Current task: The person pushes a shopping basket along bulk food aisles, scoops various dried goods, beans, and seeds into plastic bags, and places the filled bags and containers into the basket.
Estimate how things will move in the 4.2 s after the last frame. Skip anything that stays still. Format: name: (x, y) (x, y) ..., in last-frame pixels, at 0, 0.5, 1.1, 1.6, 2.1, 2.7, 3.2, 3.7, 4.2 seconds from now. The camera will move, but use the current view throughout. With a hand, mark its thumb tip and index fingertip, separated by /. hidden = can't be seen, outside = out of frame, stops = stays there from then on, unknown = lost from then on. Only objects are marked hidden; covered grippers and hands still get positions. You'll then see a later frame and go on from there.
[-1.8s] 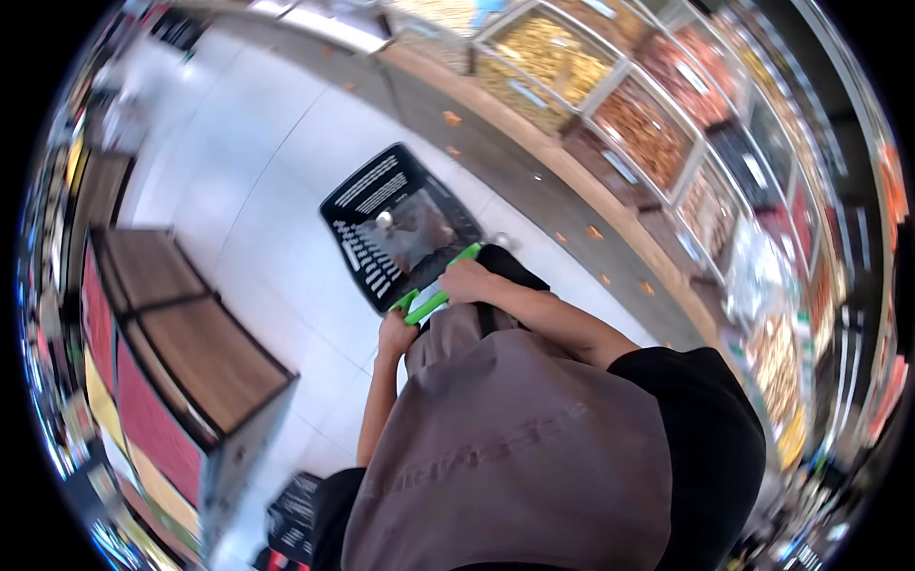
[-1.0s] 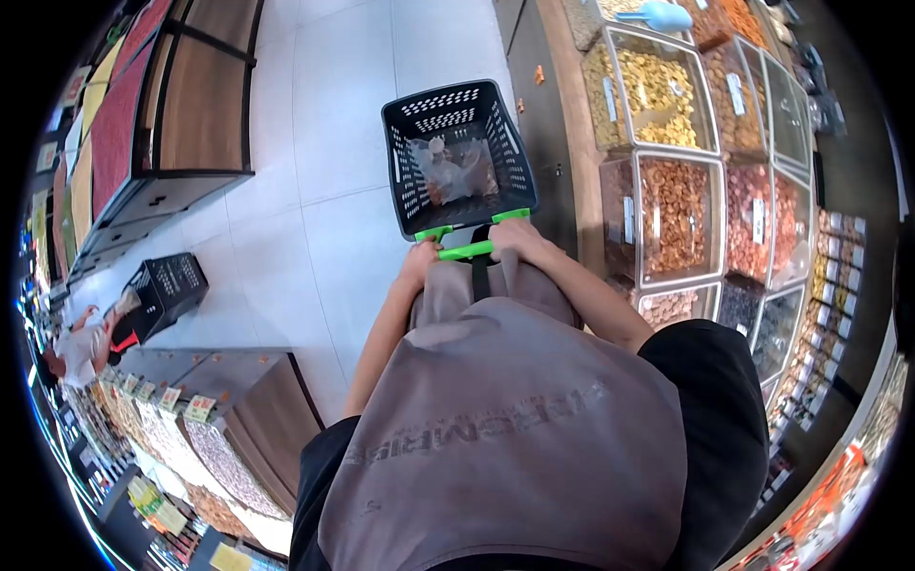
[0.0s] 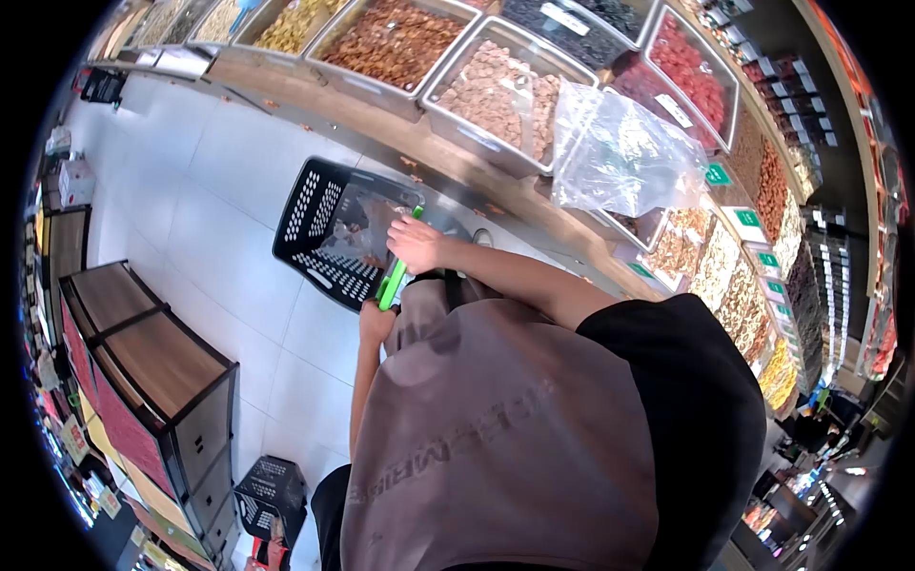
black shopping basket with green handle: (350, 236) (388, 237) (418, 237) (422, 235) (399, 238) (365, 242) (371, 233) stops
crumpled empty clear plastic bag: (623, 154) (623, 154) (623, 154) (659, 167) (649, 175) stops
clear plastic bag for pink round snacks: (357, 226) (357, 226) (357, 226) (357, 226) (357, 226) (357, 226) (385, 233) (358, 242) (286, 359)
left hand: (392, 309)/(384, 309) (454, 243)/(445, 251) (477, 193)/(471, 202) (480, 230)/(454, 226) (437, 290)/(433, 292) (379, 328)/(380, 331) (404, 247)/(397, 246) (334, 245)/(341, 260) (213, 400)/(227, 411)
right hand: (409, 262)/(405, 254) (450, 230)/(450, 220) (557, 183)/(571, 146) (611, 194)/(634, 168) (564, 180)/(575, 154) (430, 279)/(431, 267) (408, 239)/(407, 230) (376, 218)/(384, 214) (351, 316)/(349, 316)

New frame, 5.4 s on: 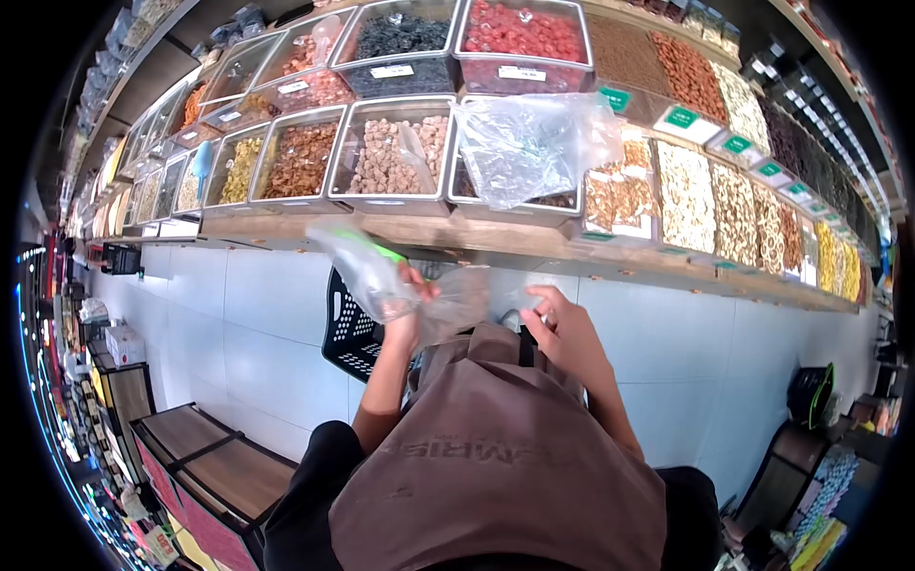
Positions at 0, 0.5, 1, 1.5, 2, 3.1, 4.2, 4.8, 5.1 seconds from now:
black shopping basket with green handle: (357, 321) (357, 321) (333, 319) (282, 309) (273, 308) stops
clear plastic bag for pink round snacks: (393, 283) (362, 234) (377, 279) (311, 332) (228, 347) (221, 237) (236, 120) (365, 169) (367, 164)
clear square bin lid with knob: (396, 148) (396, 148) (396, 148) (396, 148) (394, 145) (266, 152) (265, 138) stops
left hand: (403, 264)/(418, 284) (372, 235)/(368, 245) (369, 305)/(364, 296) (302, 348)/(298, 342) (215, 327)/(220, 322) (217, 225)/(220, 232) (240, 107)/(237, 126) (323, 150)/(333, 164) (332, 156)/(343, 164)
right hand: (527, 316)/(533, 296) (409, 285)/(417, 275) (359, 286)/(361, 266) (302, 281)/(291, 257) (378, 140)/(384, 132) (260, 146)/(264, 138) (262, 180)/(269, 173) (353, 152)/(342, 156) (375, 141)/(359, 147)

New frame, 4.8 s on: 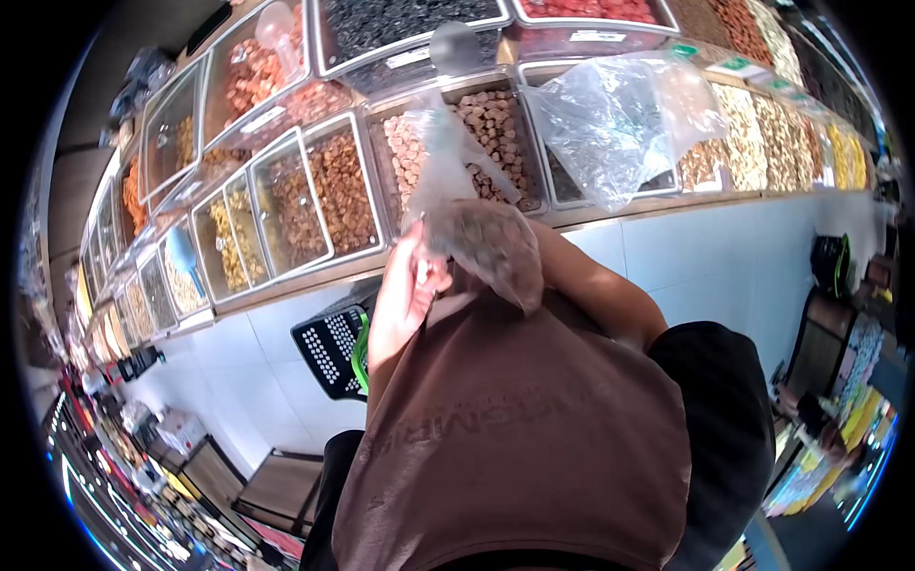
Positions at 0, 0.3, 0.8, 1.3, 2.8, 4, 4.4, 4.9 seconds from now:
black shopping basket with green handle: (337, 343) (337, 343) (337, 343) (337, 343) (337, 343) (357, 349) (369, 342) (403, 332)
clear plastic bag for pink round snacks: (472, 221) (447, 199) (443, 187) (437, 167) (290, 185) (296, 171) stops
left hand: (416, 226)/(436, 238) (399, 208)/(411, 208) (382, 209)/(393, 236) (387, 223)/(391, 245) (335, 286)/(332, 283) (383, 395)/(385, 399) (412, 397)/(413, 398) (480, 390)/(476, 389)
right hand: (452, 208)/(432, 215) (459, 171)/(436, 184) (490, 186)/(481, 193) (479, 140)/(466, 106) (337, 232)/(336, 235) (364, 395)/(348, 395) (404, 382)/(397, 381) (474, 378)/(466, 378)

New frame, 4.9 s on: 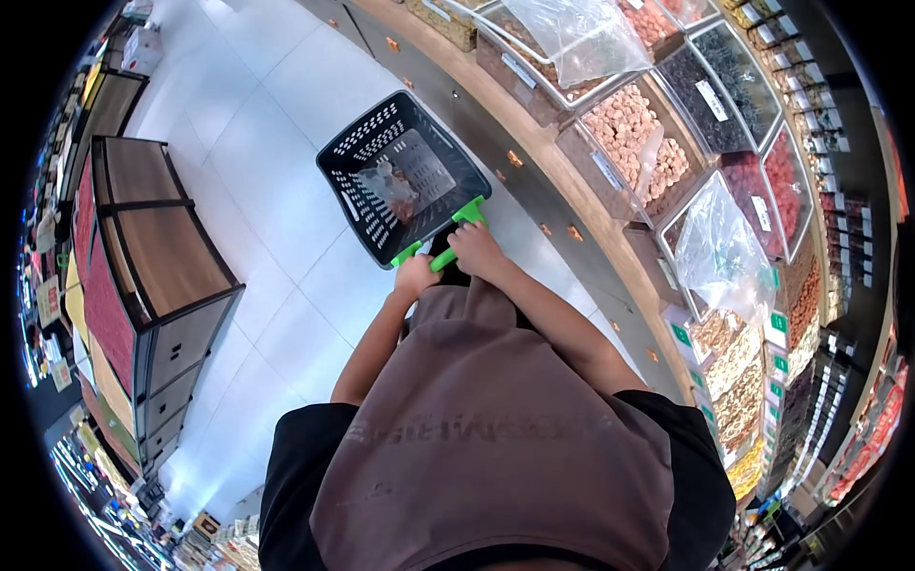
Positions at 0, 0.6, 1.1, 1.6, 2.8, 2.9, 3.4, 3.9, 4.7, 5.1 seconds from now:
black shopping basket with green handle: (403, 178) (403, 182) (383, 154) (361, 126) (343, 93) (340, 93) (319, 74) (292, 60) (270, 32) (258, 30)
left hand: (442, 271)/(435, 267) (449, 258)/(440, 256) (412, 221)/(405, 219) (373, 189)/(368, 190) (347, 150)/(339, 155) (346, 145)/(340, 152) (327, 115)/(318, 122) (302, 82)/(299, 87) (272, 49)/(269, 56) (263, 41)/(261, 47)
right hand: (462, 255)/(458, 246) (462, 235)/(462, 231) (431, 200)/(431, 197) (394, 170)/(398, 165) (368, 133)/(370, 134) (367, 131)/(370, 131) (343, 96)/(349, 96) (318, 62)/(324, 60) (284, 34)/(292, 32) (278, 27)/(284, 24)

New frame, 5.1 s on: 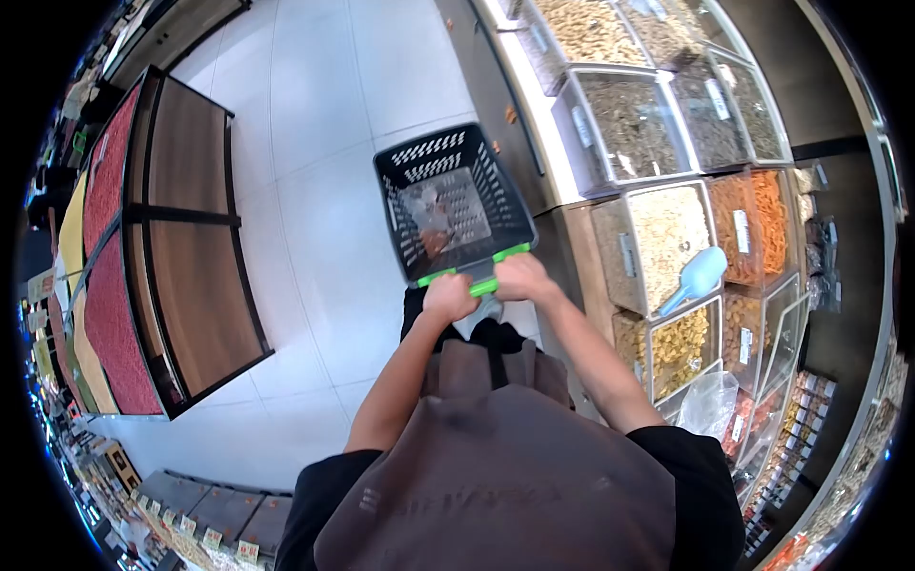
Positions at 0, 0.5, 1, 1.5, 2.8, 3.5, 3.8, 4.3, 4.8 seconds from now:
black shopping basket with green handle: (453, 204) (417, 168) (440, 139) (421, 151) (458, 173) stops
clear plastic bag for orange strips: (429, 220) (429, 220) (429, 220) (429, 220) (460, 248) (432, 236) (466, 275) (584, 326) (520, 318)
left hand: (476, 296)/(465, 292) (440, 244)/(438, 254) (477, 229)/(472, 224) (495, 192)/(498, 195) (417, 220)/(416, 224) (363, 118)/(355, 127) (517, 176)/(503, 179) (695, 422)/(705, 392) (742, 373)/(723, 361)
right hand: (504, 288)/(510, 283) (463, 261)/(486, 259) (510, 192)/(530, 194) (463, 135)/(478, 138) (471, 209)/(471, 219) (523, 202)/(516, 223) (540, 305)/(545, 288) (664, 369)/(676, 338) (694, 389)/(694, 355)

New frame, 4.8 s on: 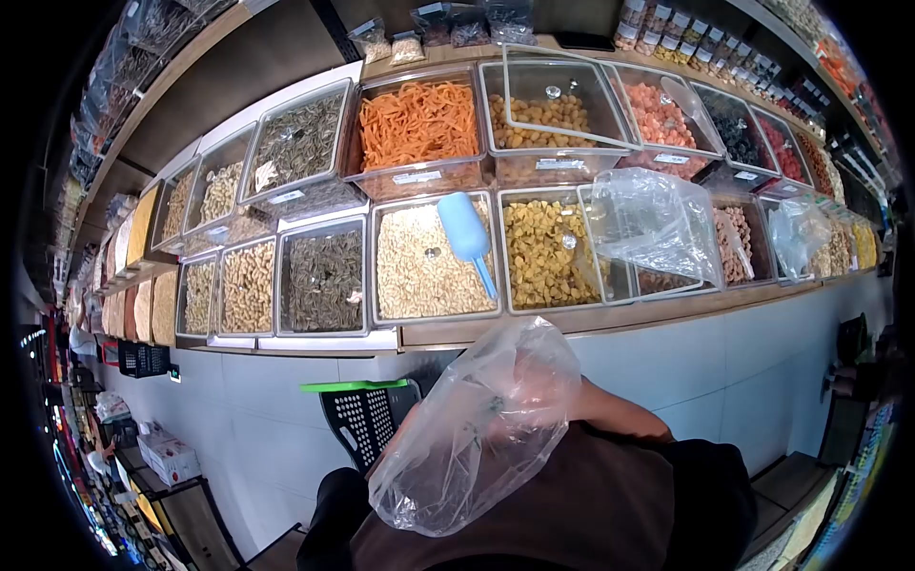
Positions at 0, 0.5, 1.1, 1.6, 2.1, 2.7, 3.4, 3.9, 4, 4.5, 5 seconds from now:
clear plastic bag for orange strips: (479, 421) (403, 130) (385, 110) (382, 115) (381, 120) (381, 116) (329, 60) (207, 147) (232, 147) (294, 240) (266, 219)
clear square bin lid with knob: (566, 100) (566, 100) (566, 100) (566, 100) (566, 100) (566, 100) (566, 100) (566, 100) (566, 100) (555, 92) (508, 87)
left hand: (462, 391)/(490, 341) (347, 139)/(382, 145) (349, 118)/(343, 115) (351, 122)/(349, 119) (346, 124)/(343, 120) (334, 113)/(336, 101) (248, 26)/(246, 16) (249, 219)/(239, 205) (268, 241)/(267, 225) (289, 333)/(291, 329) (302, 189)/(298, 180)
right hand: (518, 376)/(495, 346) (459, 101)/(437, 118) (451, 83)/(450, 84) (433, 111)/(444, 107) (451, 123)/(461, 125) (458, 85)/(463, 87) outside (427, 51)/(439, 40) (483, 65)/(494, 51) (558, 88)/(577, 76) (512, 73)/(526, 70)

